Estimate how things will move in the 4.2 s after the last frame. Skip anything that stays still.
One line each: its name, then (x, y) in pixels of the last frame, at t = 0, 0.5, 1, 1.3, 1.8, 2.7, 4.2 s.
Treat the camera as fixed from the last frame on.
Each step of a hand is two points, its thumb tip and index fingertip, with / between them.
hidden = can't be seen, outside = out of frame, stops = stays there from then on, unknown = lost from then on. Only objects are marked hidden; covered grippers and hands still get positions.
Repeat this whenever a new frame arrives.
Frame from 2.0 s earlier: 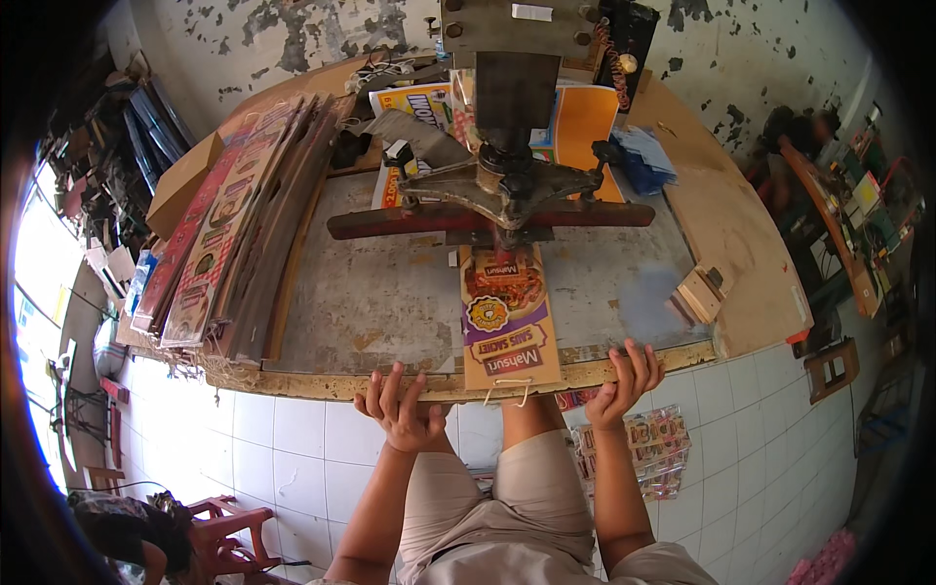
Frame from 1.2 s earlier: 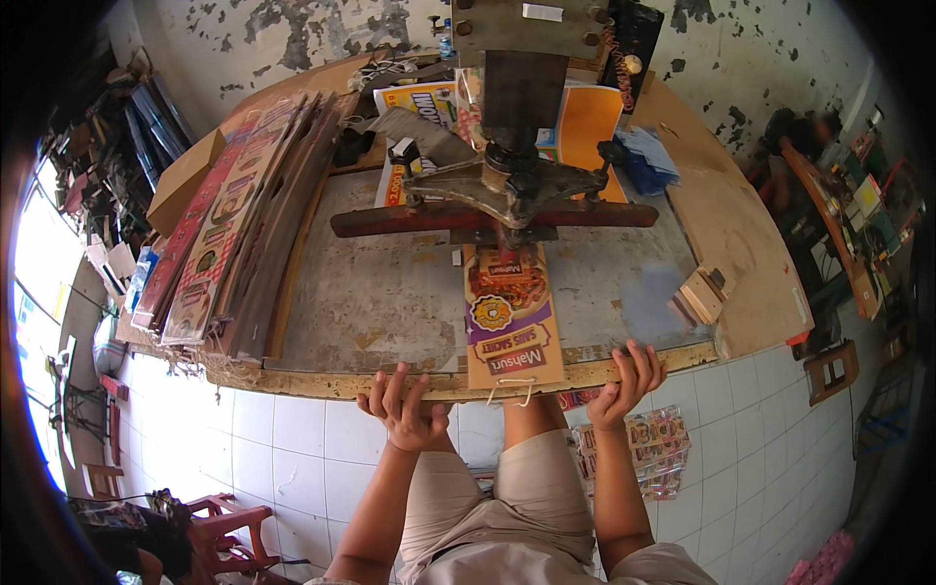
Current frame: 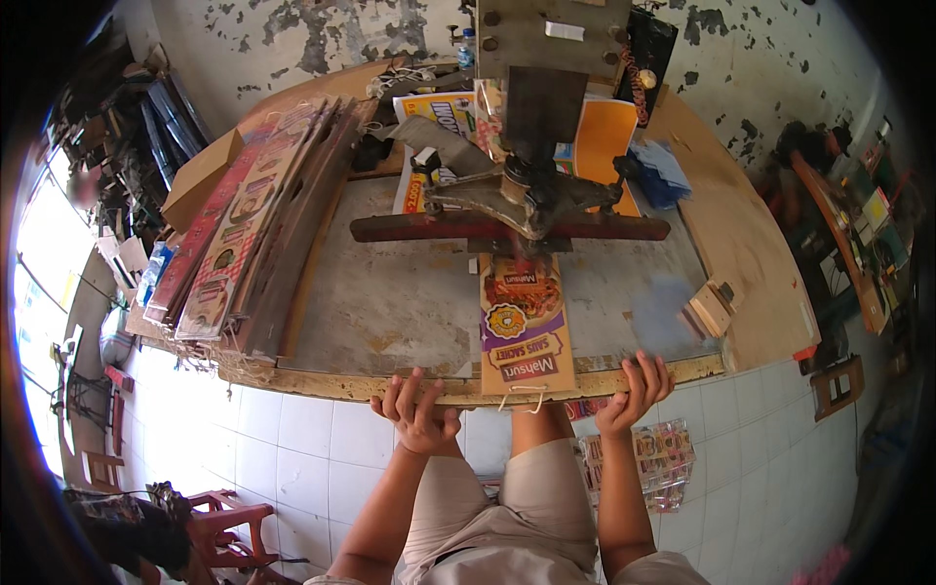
long printed Mahsuri cardboard strip: (522, 307) (522, 307) (522, 307) (522, 307) (522, 307) (521, 307) (609, 322)
left hand: (451, 408)/(437, 382) (453, 400)/(439, 375) (451, 399)/(437, 370) (453, 398)/(439, 370) (454, 397)/(441, 371) (457, 398)/(443, 369) (455, 395)/(444, 363)
right hand: (623, 397)/(625, 362) (622, 390)/(624, 358) (618, 385)/(626, 357) (592, 394)/(608, 365) (531, 396)/(542, 366) (522, 388)/(534, 349) (681, 418)/(662, 390)

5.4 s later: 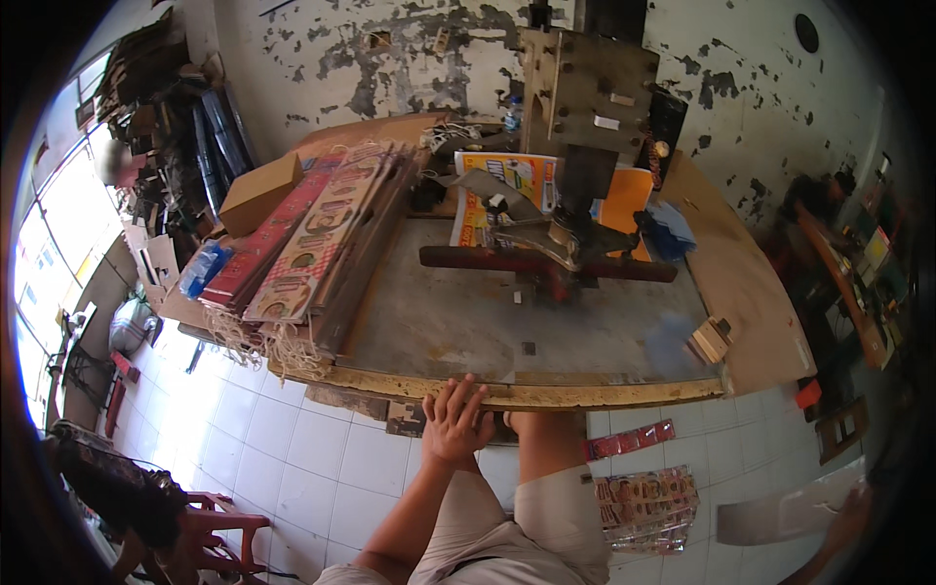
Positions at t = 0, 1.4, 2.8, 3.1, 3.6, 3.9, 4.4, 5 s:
left hand: (487, 412)/(482, 386) (406, 332)/(402, 331) (409, 339)/(402, 341) (409, 336)/(401, 334) stops

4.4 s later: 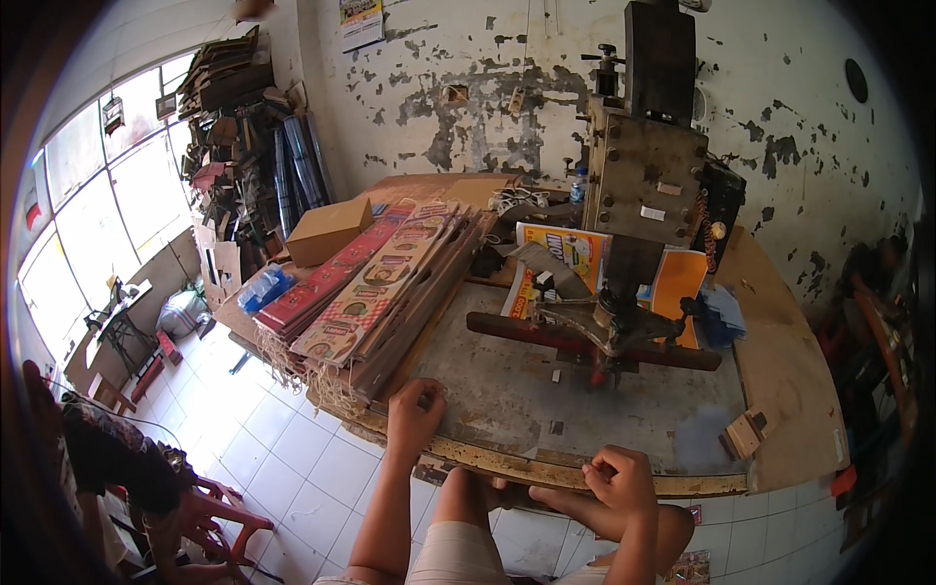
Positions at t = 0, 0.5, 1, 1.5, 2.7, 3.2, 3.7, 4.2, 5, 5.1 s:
left hand: (439, 396)/(437, 388) (439, 397)/(435, 391) (384, 366)/(381, 365) (328, 343)/(313, 324) (344, 349)/(341, 340) (344, 349)/(342, 341) (345, 350)/(342, 341) (347, 351)/(343, 341) (348, 359)/(343, 341) (348, 363)/(343, 341)

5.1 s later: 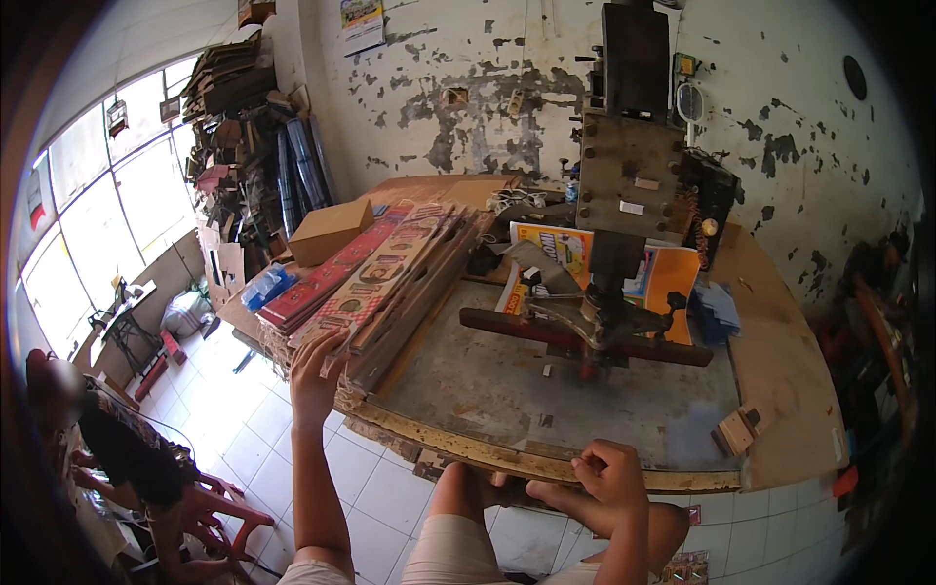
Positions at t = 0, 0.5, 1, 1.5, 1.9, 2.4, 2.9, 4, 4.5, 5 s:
long printed Mahsuri cardboard strip: (379, 271) (377, 269) (382, 267) (389, 271) (386, 273) (392, 272) (380, 263) (334, 210) (319, 154) (306, 132)
long printed Mahsuri cardboard strip: hidden hidden hidden hidden hidden hidden hidden (345, 339) (356, 318) (355, 320)
left hand: (345, 357)/(340, 336) (328, 350)/(329, 333) (342, 340)/(335, 332) (365, 368)/(359, 341) (360, 365)/(356, 338) (339, 358)/(341, 336) (315, 334)/(324, 316) (228, 160)/(227, 153) (217, 59)/(213, 59) (194, 38)/(195, 35)
right hand: (574, 465)/(582, 466) (575, 464)/(582, 465) (573, 462)/(584, 465) (575, 462)/(587, 464) (574, 463)/(586, 466) (565, 461)/(574, 463) (562, 462)/(571, 463) (407, 471)/(399, 423) (321, 397)/(307, 373) (330, 399)/(311, 382)

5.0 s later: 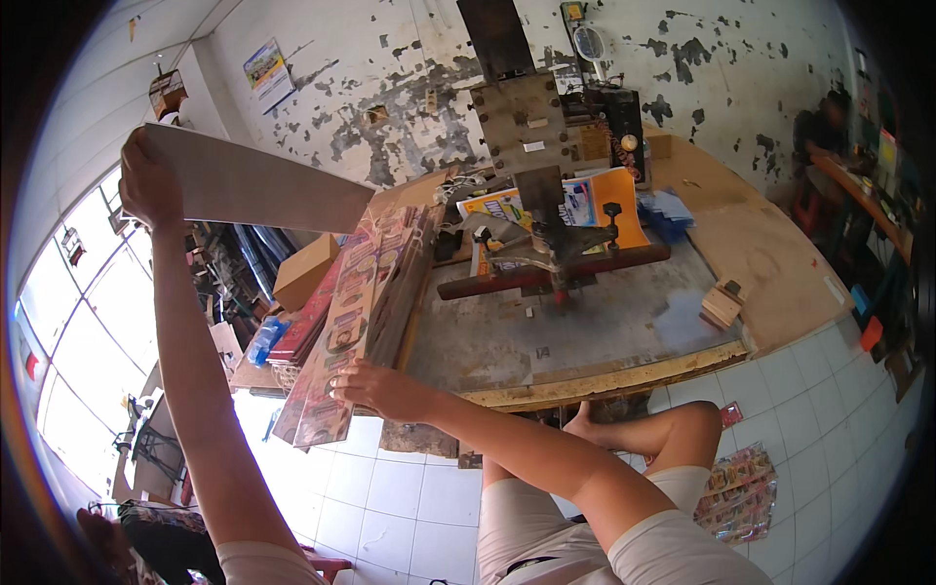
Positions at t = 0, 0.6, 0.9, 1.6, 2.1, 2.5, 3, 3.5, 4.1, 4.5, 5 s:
long printed Mahsuri cardboard strip: (256, 187) (262, 169) (233, 185) (357, 412) (470, 403) (643, 362) (682, 398) (625, 386) (580, 400) (578, 408) (582, 412)
long printed Mahsuri cardboard strip: (348, 325) (347, 321) (362, 299) (345, 316) stops
left hand: (141, 136)/(140, 133) (112, 185)/(111, 183) (50, 191)/(50, 191) (69, 239)/(73, 207) (359, 243)/(360, 213) (458, 288)/(455, 268) (517, 363)/(507, 343) (520, 369)/(508, 346) (546, 372)/(533, 335) (547, 382)/(538, 340) (547, 384)/(539, 341)
right hand: (350, 403)/(329, 394) (359, 389)/(339, 375) (355, 368)/(338, 339) (634, 496)/(607, 485) (604, 463)/(578, 441) (684, 460)/(676, 433) (697, 469)/(698, 441) (659, 430)/(667, 383) (614, 449)/(626, 403) (628, 378)/(632, 358) (600, 353)/(601, 326)

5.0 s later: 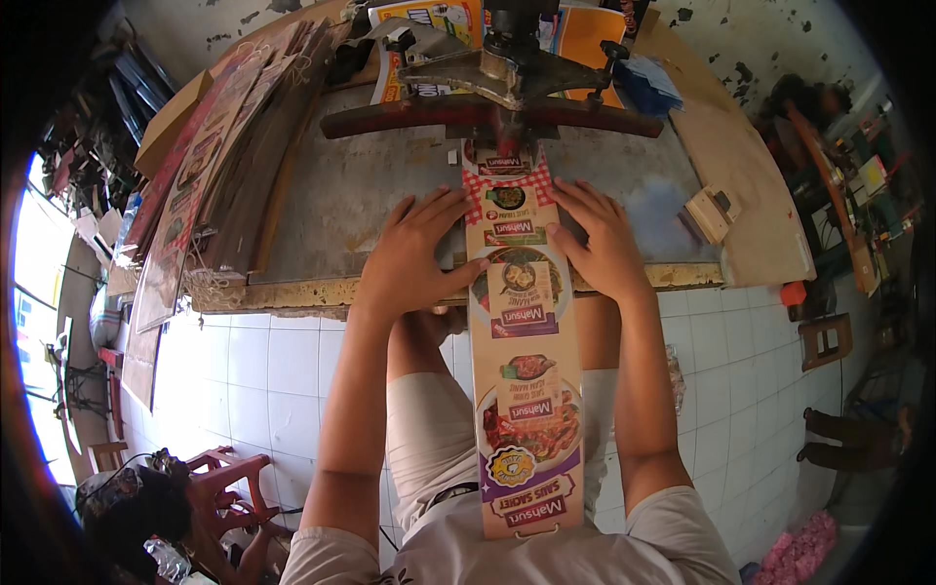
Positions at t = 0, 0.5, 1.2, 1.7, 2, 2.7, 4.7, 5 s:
small wooden block: (711, 214) (711, 214) (711, 214) (711, 214) (711, 214) (711, 214) (530, 276) (519, 281)

